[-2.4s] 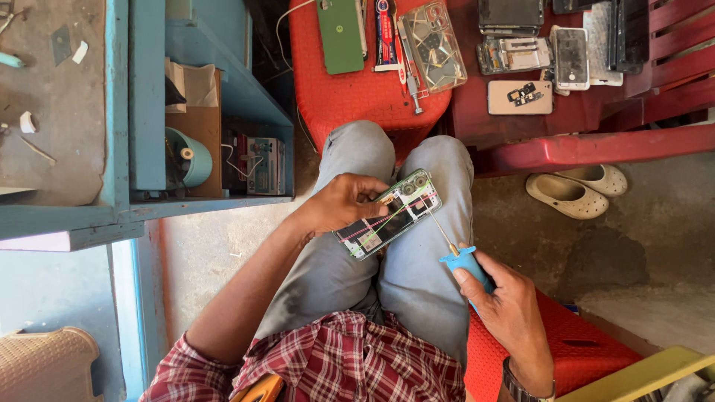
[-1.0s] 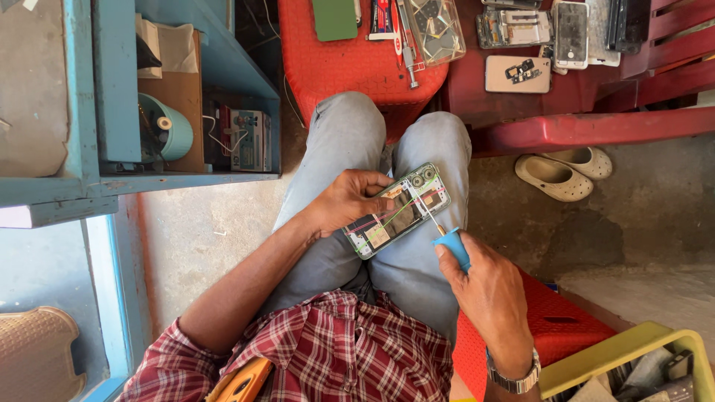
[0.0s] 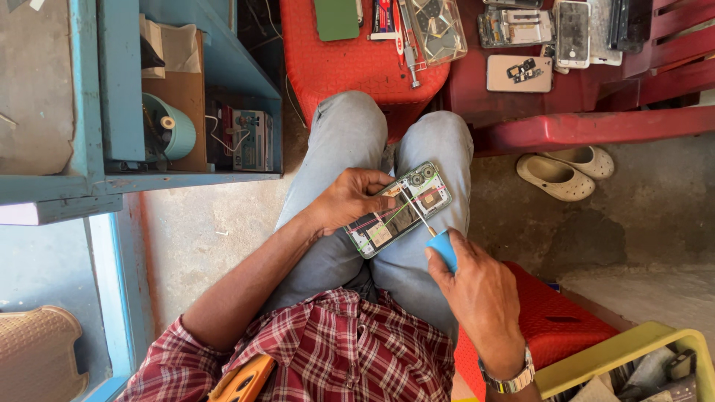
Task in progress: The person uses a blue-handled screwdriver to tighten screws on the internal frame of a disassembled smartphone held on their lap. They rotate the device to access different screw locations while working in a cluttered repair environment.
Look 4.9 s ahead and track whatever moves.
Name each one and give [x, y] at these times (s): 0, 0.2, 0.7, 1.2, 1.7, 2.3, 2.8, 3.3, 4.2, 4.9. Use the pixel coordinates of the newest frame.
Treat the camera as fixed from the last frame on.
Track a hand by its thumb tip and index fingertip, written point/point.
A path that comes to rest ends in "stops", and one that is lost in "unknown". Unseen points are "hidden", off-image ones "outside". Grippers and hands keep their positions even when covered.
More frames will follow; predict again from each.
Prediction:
disassembled green smartphone with rubber bands: [398, 210] [398, 210] [415, 208] [415, 203] [416, 209] [422, 217] [417, 192] [382, 187] [431, 216] hidden
blue-handled electric screwdriver: [446, 252] [451, 248] [471, 245] [493, 233] [495, 230] [500, 237] [488, 266] [487, 266] [339, 123] outside
left hand: [394, 204]/[402, 190] [393, 205]/[402, 191] [409, 204]/[417, 189] [409, 199]/[418, 183] [409, 206]/[418, 185] [415, 222]/[418, 192] [400, 205]/[403, 191] [373, 175]/[398, 160] [436, 211]/[446, 182] [445, 198]/[459, 168]
right hand: [432, 250]/[453, 233] [436, 248]/[458, 230] [454, 247]/[469, 230] [478, 223]/[484, 214] [479, 216]/[485, 209] [480, 225]/[486, 216] [470, 244]/[477, 229] [469, 247]/[475, 233] [306, 139]/[313, 97] [66, 15]/outside

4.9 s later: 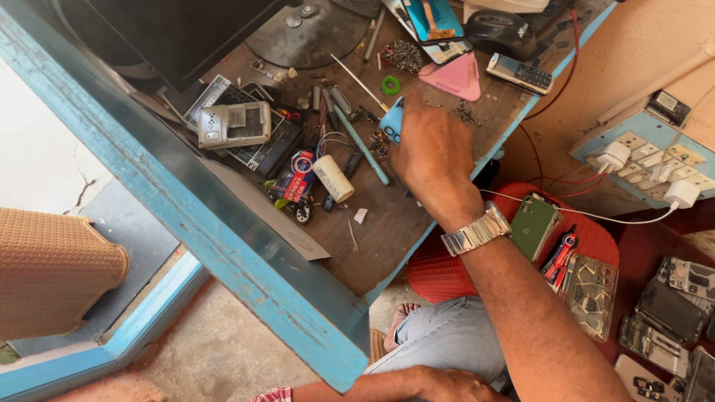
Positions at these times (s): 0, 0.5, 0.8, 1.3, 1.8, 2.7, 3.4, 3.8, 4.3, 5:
disassembled green smartphone with rubber bands: hidden hidden hidden hidden hidden hidden outside outside outside [485, 337]
blue-handled electric screwdriver: [398, 125] [455, 134] [470, 144] [464, 150] [412, 142] [423, 201] [541, 311] outside outside [575, 310]
black SIM tray: hidden [410, 136] [424, 146] [473, 99] stops
teal stylus-like stick: [361, 144] [361, 144] [361, 144] [361, 144] [361, 144] [384, 166] [435, 119] stops
left hand: outside outside outside outside outside outside outside/[508, 388] [513, 395]/[528, 376] outside/[540, 391] [486, 322]/[494, 315]
right hand: [401, 143]/[413, 109] [427, 140]/[435, 116] [437, 151]/[444, 116] [439, 151]/[458, 135] [396, 156]/[423, 128] [402, 207]/[426, 188] [499, 303]/[513, 276] outside outside [563, 316]/[579, 300]

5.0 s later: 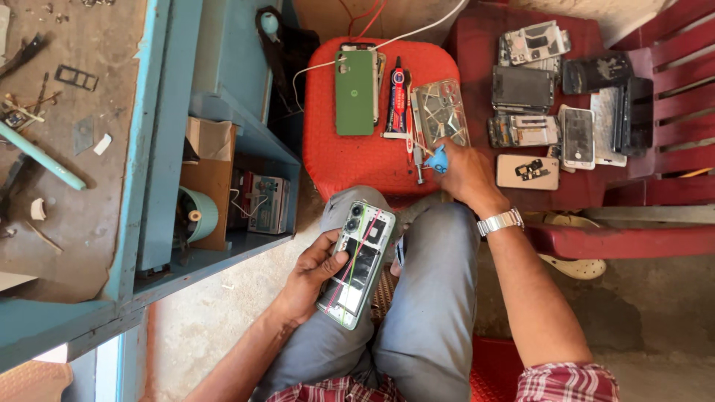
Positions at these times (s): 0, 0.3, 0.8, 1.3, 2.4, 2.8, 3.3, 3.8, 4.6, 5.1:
disassembled green smartphone with rubber bands: [355, 265] [354, 260] [353, 260] [367, 258] [352, 268] [348, 272] [354, 270] [358, 267] [356, 268] [346, 282]
blue-handled electric screwdriver: [440, 162] [428, 161] [446, 158] [452, 235] [438, 284] [418, 278] [421, 275] [420, 272] [421, 267] [449, 274]
silver SIM tray with green edge: hidden hidden [424, 155] [416, 224] [406, 253] [387, 243] [389, 241] [394, 240] [396, 237] [402, 254]
left hand: [344, 253]/[355, 236] [341, 249]/[352, 232] [338, 249]/[351, 230] [354, 254]/[352, 208] [351, 264]/[355, 249] [347, 274]/[343, 206] [357, 274]/[343, 208] [364, 271]/[341, 208] [365, 272]/[326, 207] [347, 274]/[363, 233]
right hand: [435, 174]/[438, 150] [429, 171]/[425, 147] [426, 164]/[434, 150] [421, 232]/[433, 211] [416, 259]/[435, 241] [399, 251]/[421, 237] [401, 250]/[423, 240] [400, 248]/[421, 239] [403, 245]/[419, 231] [414, 259]/[434, 250]

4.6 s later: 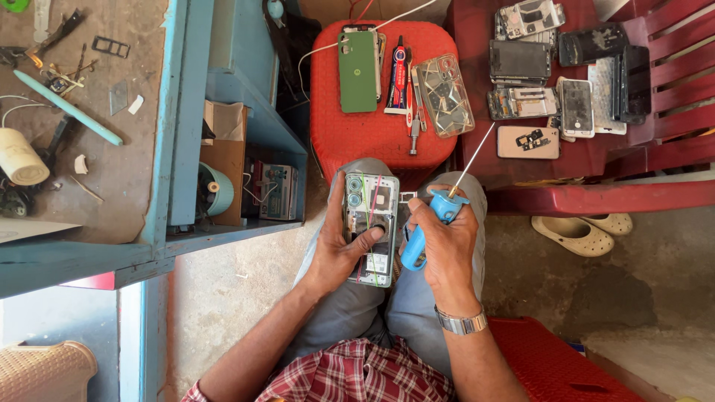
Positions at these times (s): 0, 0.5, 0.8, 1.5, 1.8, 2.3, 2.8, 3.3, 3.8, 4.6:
disassembled green smartphone with rubber bands: [371, 229] [362, 243] [357, 248] [354, 254] [354, 256] [355, 250] [359, 244] [420, 229] [432, 238] [433, 224]
blue-handled electric screwdriver: [433, 224] [461, 223] [445, 237] [436, 256] [435, 258] [428, 270] [437, 254] [488, 315] [483, 303] [447, 305]
silver SIM tray with green edge: [408, 198] [415, 208] [407, 224] [392, 247] [395, 248] [393, 235] hidden hidden hidden hidden
left hand: [380, 231]/[340, 173] [363, 231]/[376, 200] [358, 234]/[390, 215] [353, 249]/[385, 226] [355, 251]/[387, 229] [354, 243]/[380, 217] [363, 241]/[376, 200] [417, 238]/[419, 210] [426, 243]/[433, 225] [403, 225]/[413, 211]
right hand: [415, 204]/[430, 191] [426, 211]/[445, 201] [419, 233]/[424, 212] [410, 266]/[401, 249] [409, 267]/[401, 250] [412, 262]/[412, 251] [417, 252]/[422, 233] [481, 290]/[481, 271] [484, 279]/[482, 257] [437, 287]/[448, 263]

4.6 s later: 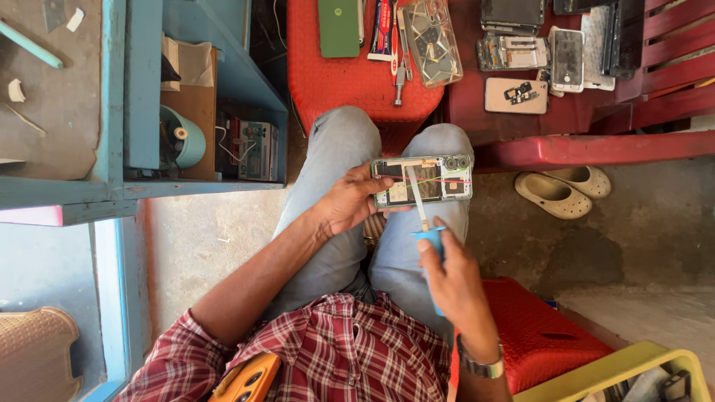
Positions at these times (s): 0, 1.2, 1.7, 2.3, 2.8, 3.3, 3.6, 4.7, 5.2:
disassembled green smartphone with rubber bands: [421, 181] [424, 182] [424, 182] [424, 183] [422, 183] [409, 200] [414, 174] [428, 158] [432, 161]
blue-handled electric screwdriver: [435, 262] [409, 241] [430, 238] [452, 238] [470, 245] [476, 245] [453, 247] [476, 272] [466, 267]
left hand: [390, 181]/[400, 168] [393, 190]/[404, 162] [394, 190]/[405, 167] [393, 190]/[404, 167] [391, 191]/[399, 163] [390, 183]/[394, 159] [414, 165]/[413, 145] [431, 160]/[434, 120] [438, 160]/[443, 121]
right hand: [425, 244]/[436, 221] [401, 235]/[419, 214] [422, 231]/[439, 213] [444, 226]/[456, 218] [463, 223]/[474, 214] [474, 221]/[474, 202] [452, 224]/[454, 204] [462, 272]/[478, 247] [455, 269]/[470, 241]

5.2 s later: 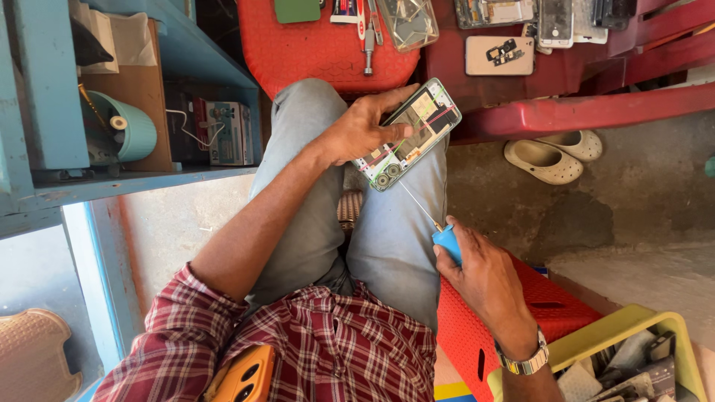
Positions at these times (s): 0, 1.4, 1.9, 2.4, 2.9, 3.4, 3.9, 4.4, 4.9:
disassembled green smartphone with rubber bands: [407, 134] [371, 156] [371, 156] [371, 156] [371, 156] [382, 155] [382, 135] [407, 151] [421, 171]
blue-handled electric screwdriver: [450, 246] [440, 267] [439, 270] [465, 268] [477, 272] [468, 271] [441, 245] [458, 260] [466, 278]
left hand: [414, 132]/[418, 87] [350, 229]/[364, 215] [348, 220]/[354, 217] [322, 210]/[325, 209] [290, 147]/[288, 111] [372, 152]/[369, 136] [373, 125]/[371, 127] [398, 147]/[397, 132] [412, 174]/[414, 158]
right hand: [439, 248]/[453, 218] [424, 277]/[426, 240] [426, 282]/[426, 243] [450, 280]/[454, 238] [463, 276]/[471, 241] [454, 276]/[462, 243] [428, 250]/[439, 220] [444, 259]/[456, 229] [454, 281]/[466, 253]

